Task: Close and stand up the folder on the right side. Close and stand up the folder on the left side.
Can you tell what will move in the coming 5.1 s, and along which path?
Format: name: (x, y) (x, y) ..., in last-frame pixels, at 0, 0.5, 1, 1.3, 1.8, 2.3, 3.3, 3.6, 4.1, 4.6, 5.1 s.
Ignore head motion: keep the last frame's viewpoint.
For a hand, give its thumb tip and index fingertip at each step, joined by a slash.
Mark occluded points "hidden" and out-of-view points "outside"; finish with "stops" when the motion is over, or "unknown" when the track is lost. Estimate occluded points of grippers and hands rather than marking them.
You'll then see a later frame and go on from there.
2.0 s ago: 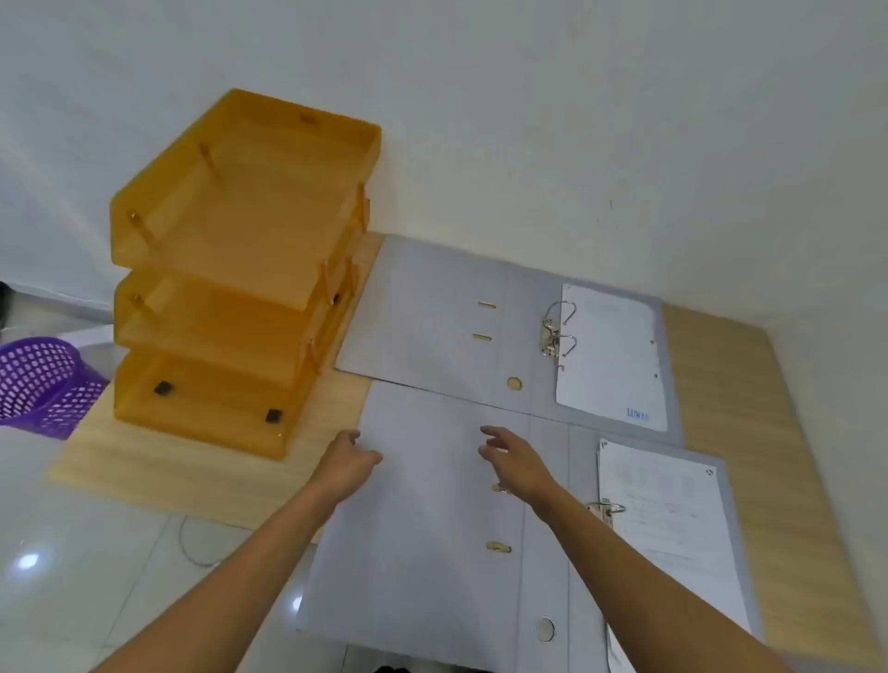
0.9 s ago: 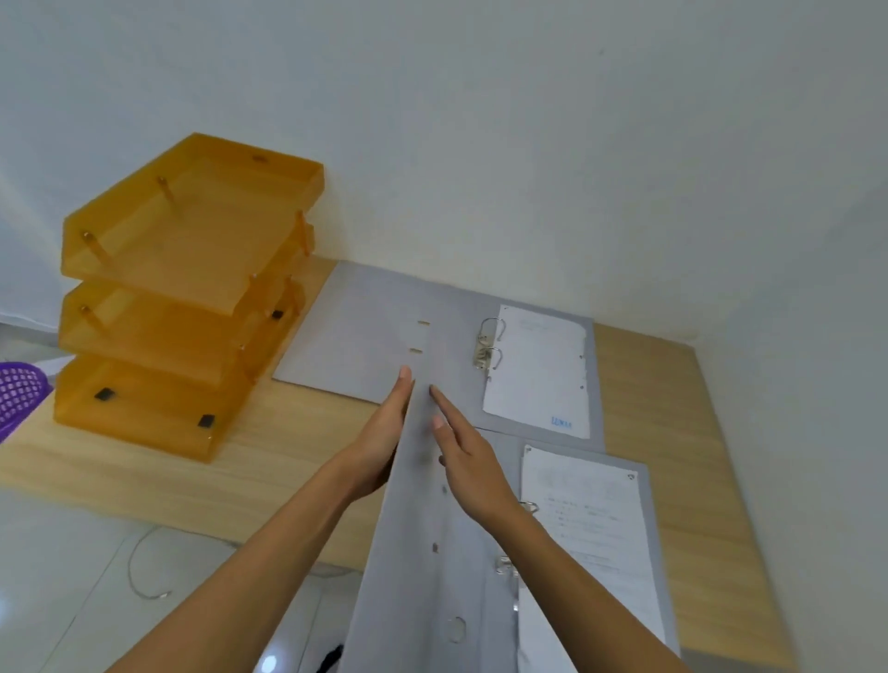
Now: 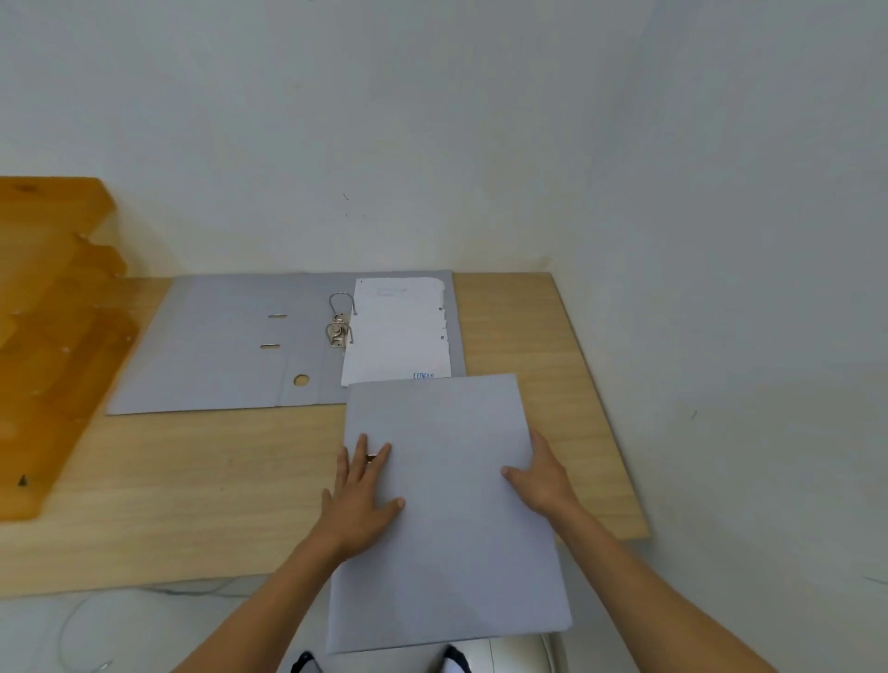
grey lever arch binder: (444, 506) (441, 515) (442, 517) (465, 520) (497, 400) (544, 353) (594, 284) (584, 278) (590, 273) (607, 291) (607, 291)
left hand: (406, 496)/(385, 441) (411, 524)/(352, 478) (385, 459)/(390, 488) (415, 434)/(463, 458) (500, 376)/(497, 339) (527, 402)/(521, 356) (621, 311)/(583, 249) (623, 300)/(581, 243) (601, 309)/(576, 264) (469, 344)/(454, 314) (243, 377)/(225, 361)
right hand: (506, 470)/(523, 430) (490, 506)/(495, 457) (482, 494)/(493, 466) (497, 460)/(507, 450) (472, 316)/(493, 293) (525, 362)/(551, 309) (636, 299)/(616, 304) (638, 295)/(612, 305) (622, 313)/(607, 320) (504, 333)/(493, 340) (334, 345)/(336, 353)

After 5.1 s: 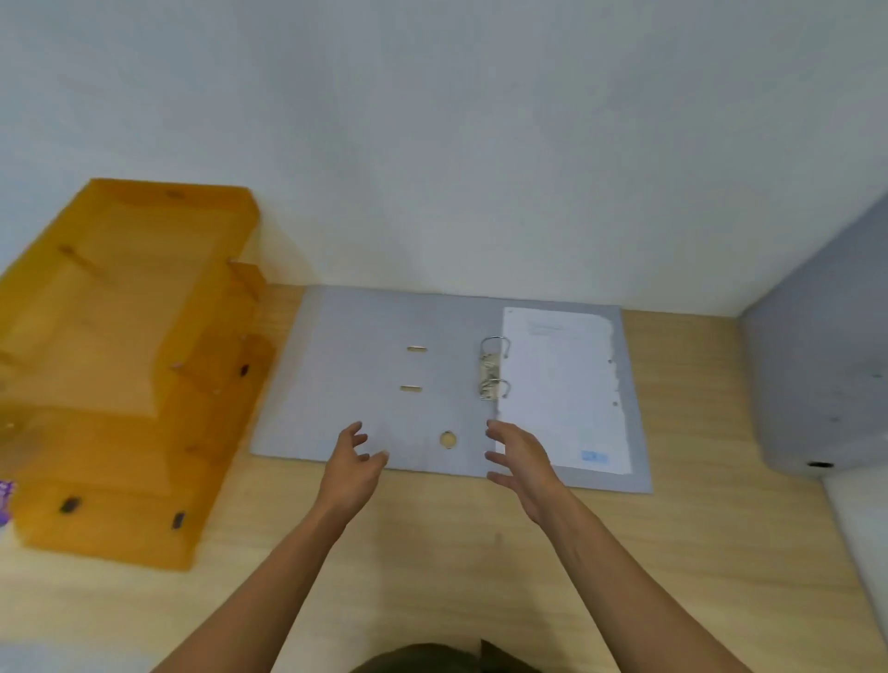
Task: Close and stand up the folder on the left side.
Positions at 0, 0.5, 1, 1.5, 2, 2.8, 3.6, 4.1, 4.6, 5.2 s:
grey lever arch binder: (451, 384) (451, 384) (476, 393) (503, 383) (550, 391) (565, 417) (582, 438) (614, 388) (683, 383) (739, 355)
left hand: (384, 451)/(361, 421) (294, 441)/(260, 419) (306, 419)/(278, 423) (349, 337)/(382, 343) (514, 356)/(507, 341) (558, 439)/(505, 430) (530, 418)/(539, 458) (713, 407)/(701, 392) (759, 503)/(743, 448) (840, 469)/(809, 363)
right hand: (493, 427)/(487, 427) (388, 427)/(399, 401) (409, 436)/(423, 413) (387, 386)/(389, 368) (511, 357)/(502, 333) (664, 442)/(697, 383) (625, 460)/(629, 431) (741, 381)/(706, 353) (807, 501)/(821, 424) (882, 457)/(880, 434)

